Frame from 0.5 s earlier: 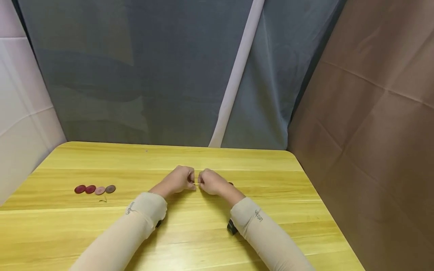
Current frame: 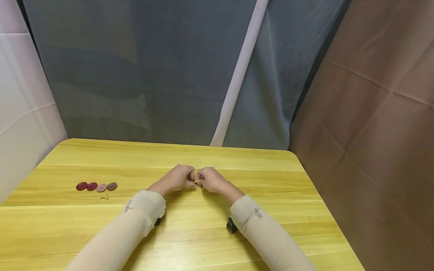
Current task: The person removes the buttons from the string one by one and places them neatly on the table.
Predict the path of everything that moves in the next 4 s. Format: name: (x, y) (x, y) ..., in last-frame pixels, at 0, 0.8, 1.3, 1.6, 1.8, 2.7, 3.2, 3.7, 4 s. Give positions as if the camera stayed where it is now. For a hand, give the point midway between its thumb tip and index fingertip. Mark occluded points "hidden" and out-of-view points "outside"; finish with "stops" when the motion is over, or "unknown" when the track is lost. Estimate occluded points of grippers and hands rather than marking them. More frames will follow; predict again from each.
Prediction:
yellow string: (197, 181) (192, 183) (192, 182) (192, 182) (191, 182) (190, 181) (189, 181) (187, 181) (185, 181)
pink button: (193, 178) (187, 179) (186, 178) (185, 178) (183, 178) (181, 178) (176, 177) (170, 177) (165, 176)
left hand: (185, 184) (182, 186) (182, 185) (182, 182) (181, 182) (178, 182) (175, 182) (169, 181) (164, 181)

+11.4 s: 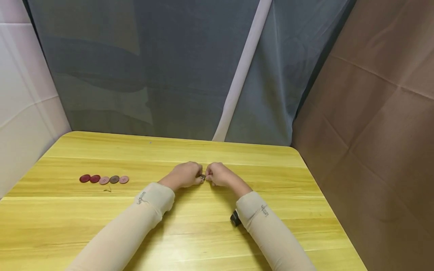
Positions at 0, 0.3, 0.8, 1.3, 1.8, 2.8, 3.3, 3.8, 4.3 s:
yellow string: (204, 177) (204, 177) (204, 177) (202, 177) (201, 178) (200, 178) (197, 177) (195, 177) (193, 177)
brown button: (202, 178) (202, 178) (200, 177) (198, 176) (196, 178) (193, 178) (189, 178) (185, 178) (180, 177)
left hand: (191, 179) (192, 179) (192, 179) (191, 178) (188, 179) (185, 179) (181, 179) (177, 178) (172, 178)

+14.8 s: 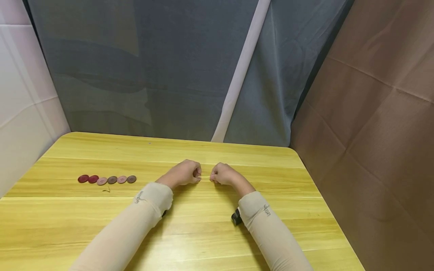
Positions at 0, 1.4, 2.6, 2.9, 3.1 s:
yellow string: (205, 177) (200, 177) (192, 177) (188, 177) (186, 177)
pink button: (197, 177) (187, 176) (170, 176) (161, 176) (155, 176)
left hand: (190, 178) (181, 177) (164, 177) (156, 177) (150, 177)

